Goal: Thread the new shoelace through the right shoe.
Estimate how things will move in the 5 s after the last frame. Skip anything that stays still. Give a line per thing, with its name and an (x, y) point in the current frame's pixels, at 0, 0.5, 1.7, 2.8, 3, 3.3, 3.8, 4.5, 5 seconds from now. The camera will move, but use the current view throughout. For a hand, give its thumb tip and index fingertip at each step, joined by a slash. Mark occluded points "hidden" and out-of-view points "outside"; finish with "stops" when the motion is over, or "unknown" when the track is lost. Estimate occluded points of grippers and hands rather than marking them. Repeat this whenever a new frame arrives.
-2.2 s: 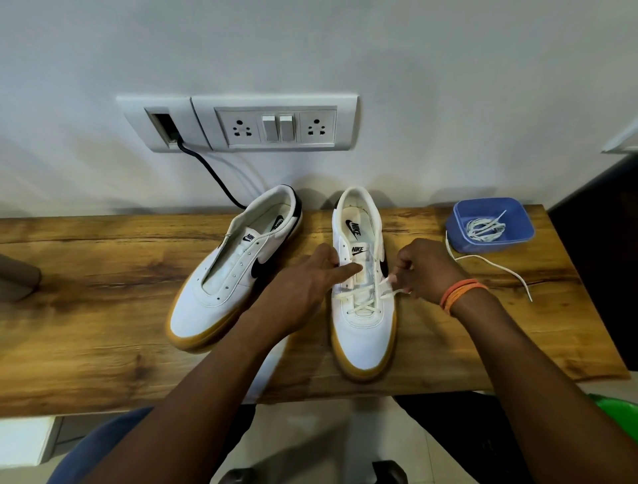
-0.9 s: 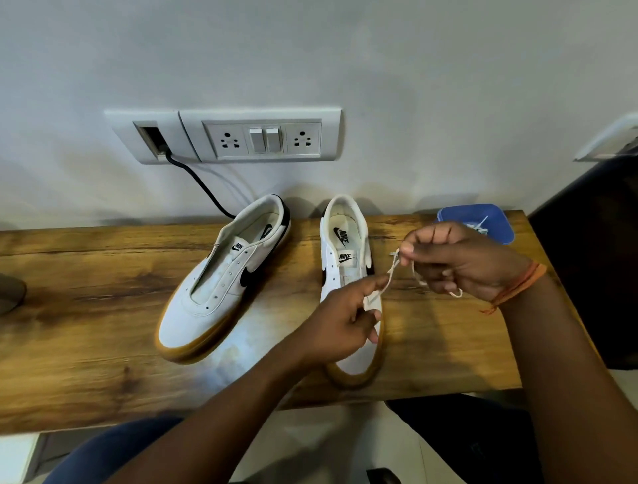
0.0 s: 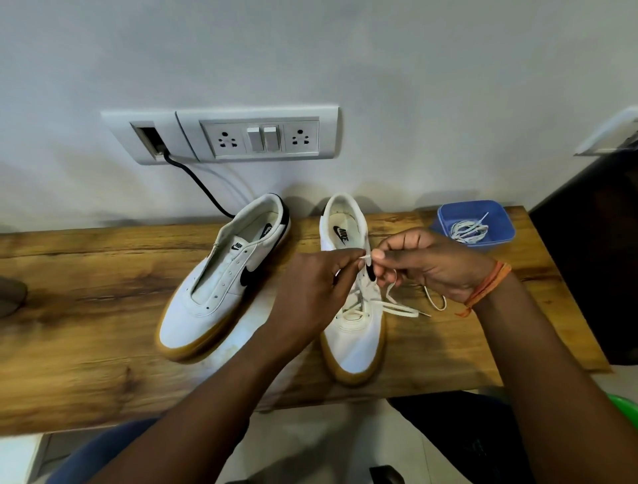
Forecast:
white shoelace: (387, 297) (390, 274) (375, 301) (353, 300) (351, 301) (350, 299) (350, 302) (347, 304) (346, 299)
left hand: (360, 259)/(367, 256) (351, 297)/(351, 304) (323, 261)/(328, 264) (323, 290)/(329, 291) (322, 291)/(328, 292) (324, 292)/(330, 290) (326, 293)/(330, 291) (329, 285)/(328, 290) (266, 232)/(267, 238)
right hand: (374, 257)/(373, 272) (491, 168)/(484, 191) (353, 274)/(348, 251) (361, 285)/(353, 283) (359, 286)/(352, 282) (356, 289)/(347, 290) (355, 291)/(346, 294) (343, 294)/(337, 298) (351, 297)/(346, 298)

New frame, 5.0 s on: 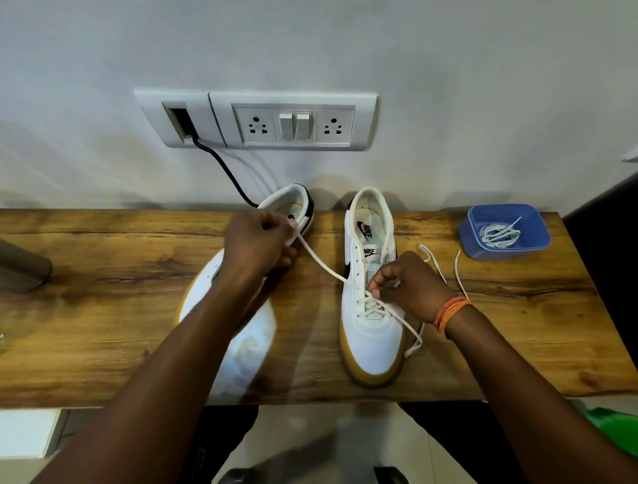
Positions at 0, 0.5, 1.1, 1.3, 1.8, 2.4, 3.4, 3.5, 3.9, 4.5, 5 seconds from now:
white shoelace: (371, 297) (380, 300) (374, 299) (375, 300) (376, 300) (375, 298) (374, 297) (375, 296) (407, 271) (440, 279) (398, 289)
left hand: (292, 223)/(293, 229) (359, 282)/(349, 290) (357, 269)/(343, 287) (361, 276)/(349, 285) (364, 268)/(355, 294) (363, 263)/(356, 292) (343, 256)/(334, 251) (361, 260)/(357, 256) (405, 288)/(415, 258) (417, 327)/(431, 314) (389, 265)/(392, 271)
right hand: (375, 295)/(370, 296) (385, 276)/(374, 273) (394, 276)/(375, 270) (391, 276)/(373, 270) (398, 274)/(374, 270) (397, 272)/(373, 269) (416, 288)/(411, 260) (408, 295)/(403, 282) (429, 232)/(421, 253) (490, 176)/(485, 211) (405, 241)/(400, 267)

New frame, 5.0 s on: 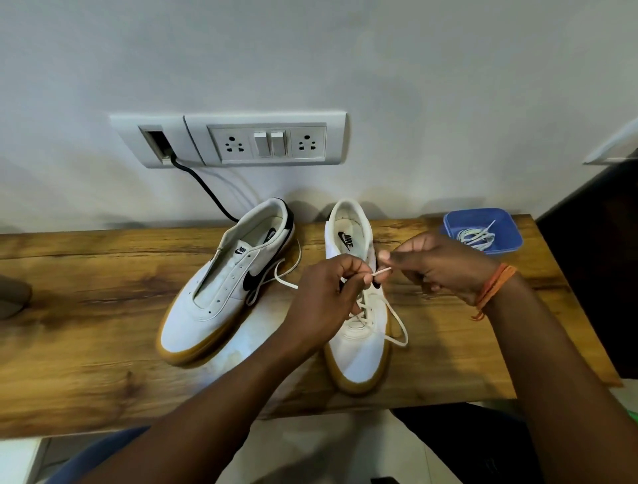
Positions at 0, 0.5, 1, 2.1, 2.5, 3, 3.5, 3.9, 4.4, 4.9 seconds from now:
white shoelace: (374, 297) (374, 299) (367, 301) (350, 311) (351, 312) (348, 301) (353, 304) (349, 298) stops
left hand: (365, 274)/(368, 279) (363, 282)/(368, 283) (317, 265)/(323, 265) (326, 284)/(334, 284) (333, 280)/(337, 285) (259, 221)/(269, 237) (336, 272)/(331, 281) (292, 229)/(292, 248) (322, 259)/(321, 269) (339, 275)/(322, 293)
right hand: (377, 250)/(375, 275) (373, 242)/(353, 231) (372, 247)/(359, 238) (355, 282)/(354, 275) (348, 285)/(349, 279) (354, 289)/(347, 279) (362, 265)/(356, 254) (375, 263)/(355, 255) (372, 266)/(353, 257) (369, 266)/(352, 257)

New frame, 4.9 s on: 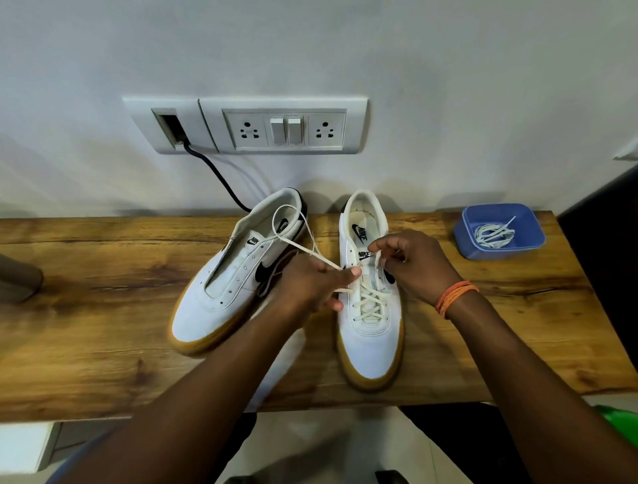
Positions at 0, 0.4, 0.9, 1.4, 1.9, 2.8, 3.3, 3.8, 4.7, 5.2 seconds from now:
white shoelace: (365, 289) (359, 286) (361, 286) (331, 260) (390, 263) (362, 242) (346, 242) (347, 241) (358, 280) (367, 279)
left hand: (354, 269)/(336, 287) (308, 231)/(309, 244) (333, 275)/(326, 284) (303, 164)/(315, 159) (401, 273)/(405, 266) (330, 229)/(326, 231) (302, 219)/(304, 219) (305, 211)/(316, 220) (298, 241)/(296, 243) (371, 228)/(373, 231)
right hand: (385, 260)/(368, 250) (391, 259)/(369, 250) (385, 260)/(369, 252) (324, 242)/(331, 257) (451, 161)/(439, 163) (503, 181)/(499, 186) (517, 183)/(509, 188) (526, 184)/(519, 191) (403, 215)/(400, 224) (378, 216)/(378, 220)

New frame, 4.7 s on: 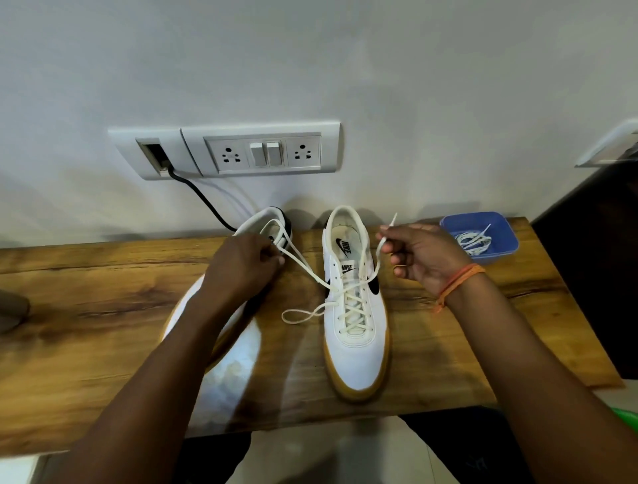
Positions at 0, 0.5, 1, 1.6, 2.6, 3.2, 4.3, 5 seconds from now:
white shoelace: (341, 292) (347, 291) (347, 294) (338, 287) (352, 305) (353, 310) (356, 305) (344, 294)
left hand: (281, 258)/(280, 260) (348, 243)/(351, 245) (343, 249)/(346, 251) (298, 275)/(296, 283) (354, 283)/(360, 281) (350, 283)/(349, 285) (364, 292)/(365, 288) (347, 383)/(362, 323)
right hand: (379, 229)/(377, 237) (354, 231)/(355, 234) (346, 244)/(350, 246) (363, 259)/(370, 260) (386, 282)/(391, 266) (383, 317)/(384, 292) (379, 289)/(379, 293) (375, 284)/(381, 287)

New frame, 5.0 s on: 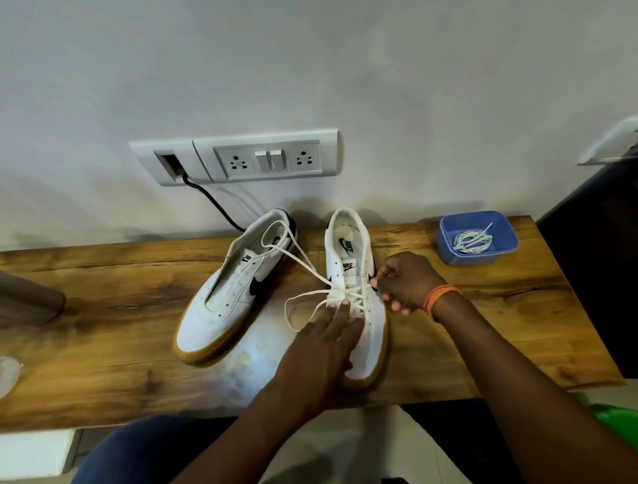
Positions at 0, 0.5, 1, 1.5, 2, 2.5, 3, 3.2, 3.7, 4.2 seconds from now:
white shoelace: (344, 290) (348, 293) (348, 292) (354, 293) (352, 295) (356, 294) (351, 300) (346, 296) (357, 281) (345, 272)
left hand: (345, 373)/(360, 318) (351, 356)/(361, 312) (353, 354)/(358, 316) (357, 352)/(357, 320) (355, 347)/(355, 321) (361, 339)/(359, 320) (329, 261)/(340, 270) (342, 251)/(359, 265) (323, 279)/(328, 287) (270, 222)/(266, 226)
right hand: (373, 282)/(379, 284) (400, 275)/(405, 272) (408, 275)/(417, 272) (414, 271)/(417, 273) (363, 282)/(370, 280) (393, 284)/(398, 287) (358, 262)/(364, 265) (348, 226)/(346, 262) (450, 220)/(436, 226) (411, 244)/(394, 248)

